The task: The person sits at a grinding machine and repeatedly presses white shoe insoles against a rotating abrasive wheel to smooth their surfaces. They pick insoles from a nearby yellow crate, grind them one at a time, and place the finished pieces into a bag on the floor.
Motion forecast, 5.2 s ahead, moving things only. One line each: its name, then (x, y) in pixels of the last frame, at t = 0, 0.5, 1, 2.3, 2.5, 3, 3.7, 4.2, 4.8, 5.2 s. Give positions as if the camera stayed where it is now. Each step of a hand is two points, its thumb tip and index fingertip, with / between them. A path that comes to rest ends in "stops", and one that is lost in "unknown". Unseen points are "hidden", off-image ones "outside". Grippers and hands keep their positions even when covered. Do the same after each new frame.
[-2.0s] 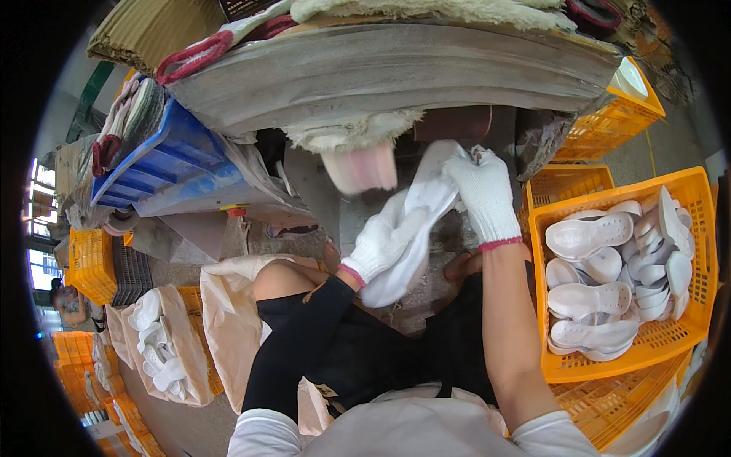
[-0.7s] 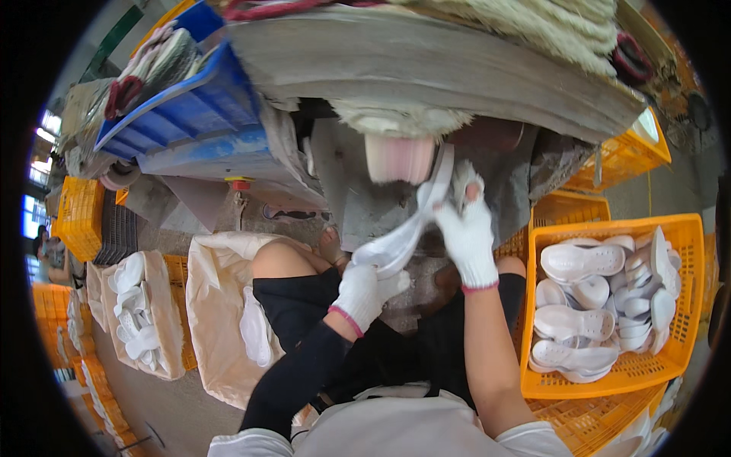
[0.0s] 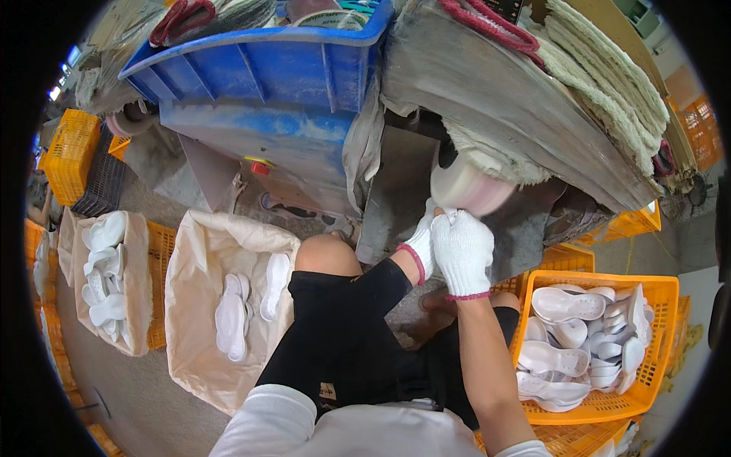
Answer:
white shoe insole: (443, 214) (453, 290) (457, 224) (451, 250) (468, 251) (448, 252) (450, 287) (456, 282) (462, 295) (454, 286)
left hand: (435, 199)/(462, 219) (424, 232)/(451, 255) (425, 194)/(459, 212) (418, 196)/(457, 217) (412, 216)/(440, 219) (425, 197)/(460, 224) (421, 227)/(437, 229) (429, 210)/(442, 218) (414, 212)/(446, 222) (401, 198)/(445, 207)
right hand: (440, 217)/(451, 221) (449, 375)/(457, 360) (441, 232)/(455, 227) (434, 223)/(439, 219) (440, 288)/(458, 277) (440, 316)/(451, 274) (452, 365)/(447, 345) (429, 364)/(437, 333) (450, 382)/(461, 337) (429, 341)/(441, 302)

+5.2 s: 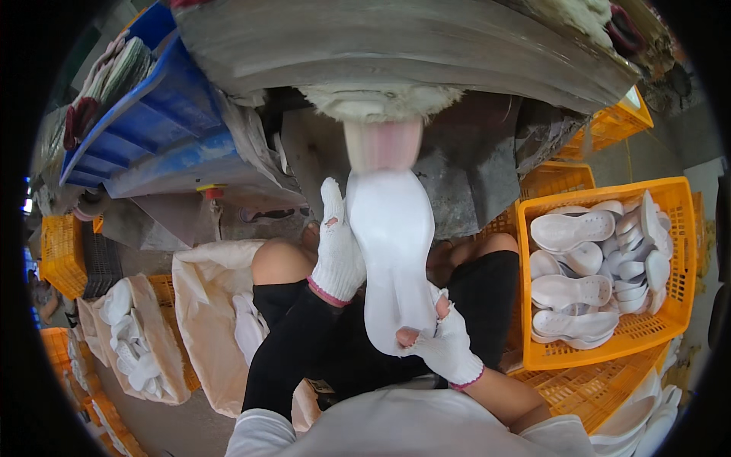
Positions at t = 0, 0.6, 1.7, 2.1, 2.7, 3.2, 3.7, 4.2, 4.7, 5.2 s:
white shoe insole: (393, 260) (362, 221) (250, 326) stops
white shoe insole: (571, 292) (571, 292) (461, 251) (444, 159) (433, 208) (461, 171) (393, 205) (428, 234) (426, 194) (432, 258)
left hand: (328, 178)/(381, 170) (342, 155)/(375, 148) (432, 196)/(445, 186) (421, 165)/(410, 156) (442, 160)/(445, 161) (434, 159)/(432, 161) (362, 248)/(366, 232) (370, 165)/(408, 172) (370, 162)/(414, 174) (368, 200)/(402, 214)
right hand: (398, 321)/(407, 273) (390, 262)/(398, 229) (498, 344)/(550, 299) (468, 187)/(507, 142) (452, 188)/(459, 159) (487, 194)/(500, 167) (446, 173)/(457, 150) (427, 286)/(438, 264) (396, 222)/(410, 213) (431, 341)/(435, 318)

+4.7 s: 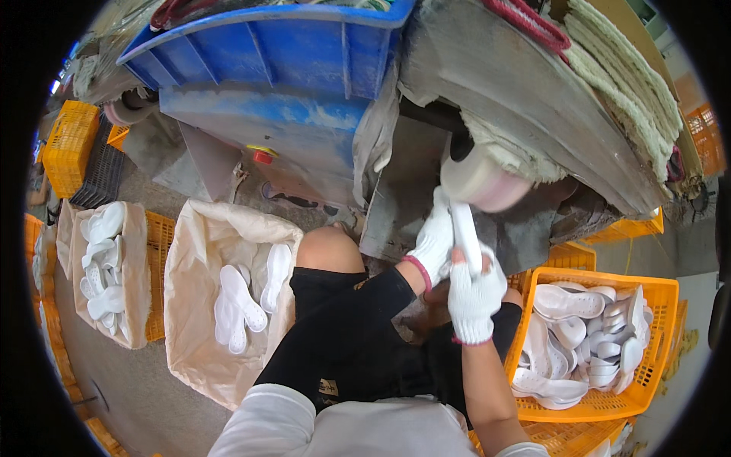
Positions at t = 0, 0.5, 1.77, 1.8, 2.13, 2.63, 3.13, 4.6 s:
white shoe insole: (464, 234) (456, 292) (460, 229) (460, 228) (459, 235) (454, 280) (456, 286) (439, 288)
left hand: (438, 190)/(469, 214) (429, 223)/(447, 245) (461, 190)/(475, 206) (459, 189)/(477, 203) (430, 189)/(472, 212) (424, 221)/(459, 242) (440, 233)/(468, 258) (450, 257)/(460, 231)
right hand: (457, 251)/(466, 247) (452, 363)/(462, 343) (447, 258)/(467, 237) (446, 251)/(465, 233) (439, 220)/(449, 215) (445, 352)/(469, 311) (447, 360)/(451, 337) (420, 379)/(433, 357)

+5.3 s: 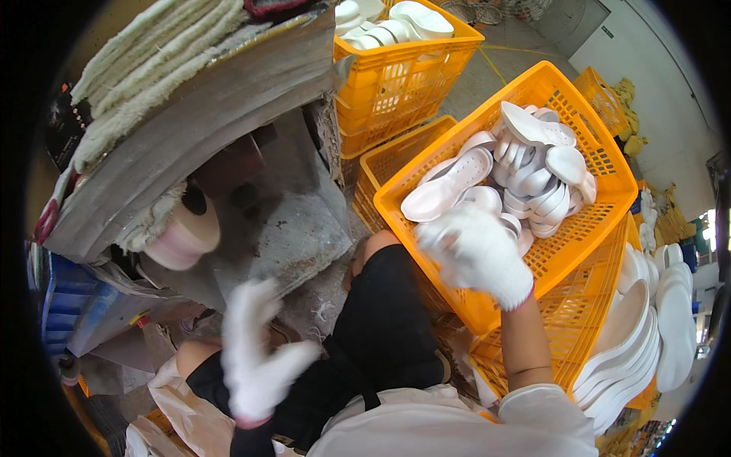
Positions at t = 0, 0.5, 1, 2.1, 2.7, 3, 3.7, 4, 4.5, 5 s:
white shoe insole: (480, 211) (471, 237) (318, 274) (262, 261) (252, 232) (251, 267) (213, 261) (232, 295) (224, 295) (256, 323)
left hand: (296, 341)/(254, 288) (377, 355)/(386, 332) (262, 254)/(282, 236) (259, 220)/(269, 212) (242, 253)/(246, 243) (259, 317)/(259, 303) (234, 236)/(257, 230) (217, 261)/(262, 239) (217, 240)/(243, 239) (232, 289)/(270, 289)
right hand: (449, 247)/(443, 246) (499, 207)/(498, 213) (406, 315)/(435, 260) (261, 247)/(262, 206) (267, 208)/(264, 188) (258, 222)/(271, 189) (224, 258)/(242, 246) (271, 310)/(285, 292) (287, 317)/(278, 300) (331, 375)/(324, 354)

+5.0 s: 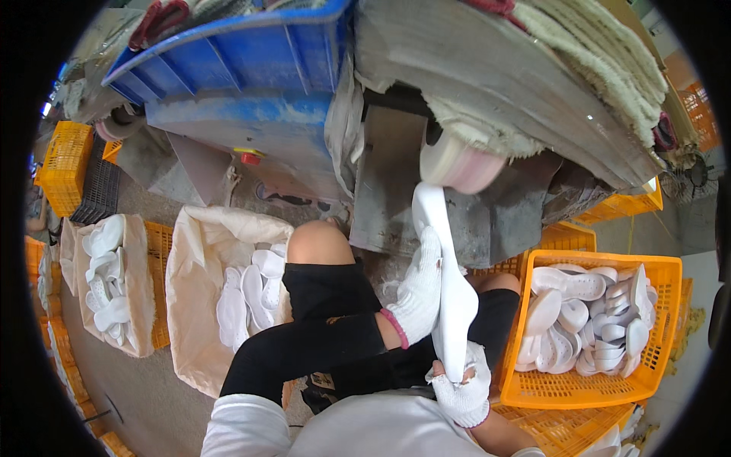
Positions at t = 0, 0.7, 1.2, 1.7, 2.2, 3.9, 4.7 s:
white shoe insole: (448, 280) (420, 262) (442, 223) (440, 267) (442, 272) (243, 278) (243, 278)
white shoe insole: (543, 313) (543, 313) (543, 313) (543, 313) (543, 313) (552, 290) (501, 242)
left hand: (418, 226)/(447, 255) (414, 183)/(443, 207) (443, 190)/(446, 198) (407, 182)/(451, 200) (413, 215)/(446, 241) (386, 305)/(379, 278) (480, 211)/(486, 195)
right hand: (441, 359)/(450, 339) (421, 212)/(434, 201) (426, 249)/(446, 229) (426, 210)/(430, 203) (428, 335)/(444, 290) (540, 304)/(548, 297) (488, 287)/(527, 247)

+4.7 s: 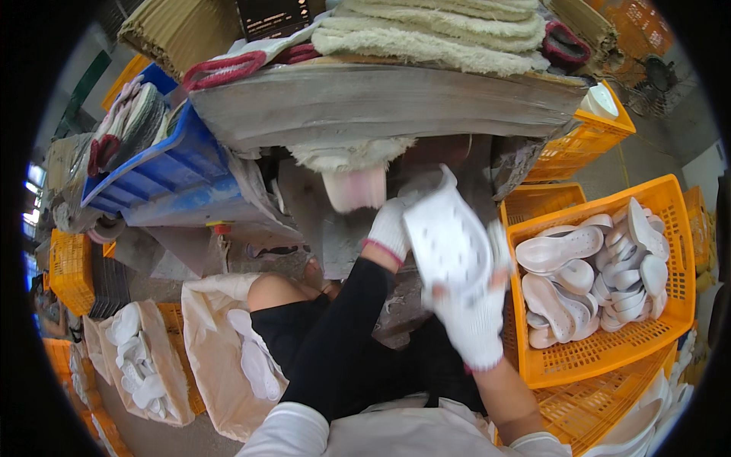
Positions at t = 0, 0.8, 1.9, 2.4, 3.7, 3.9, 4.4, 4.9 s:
white shoe insole: (448, 238) (419, 245) (410, 246) (388, 212) (411, 286) (389, 264) (371, 284) (387, 238)
left hand: (426, 212)/(429, 194) (414, 214)/(415, 203) (371, 288)/(380, 275) (380, 203)/(405, 211) (373, 252)/(411, 268) (361, 224)/(386, 247) (370, 209)/(388, 215) (382, 201)/(390, 208)
right hand: (434, 288)/(466, 236) (412, 208)/(417, 196) (428, 235)/(449, 181) (371, 220)/(391, 221) (421, 363)/(426, 347) (396, 334)/(398, 310) (355, 233)/(371, 216) (375, 272)/(387, 244)

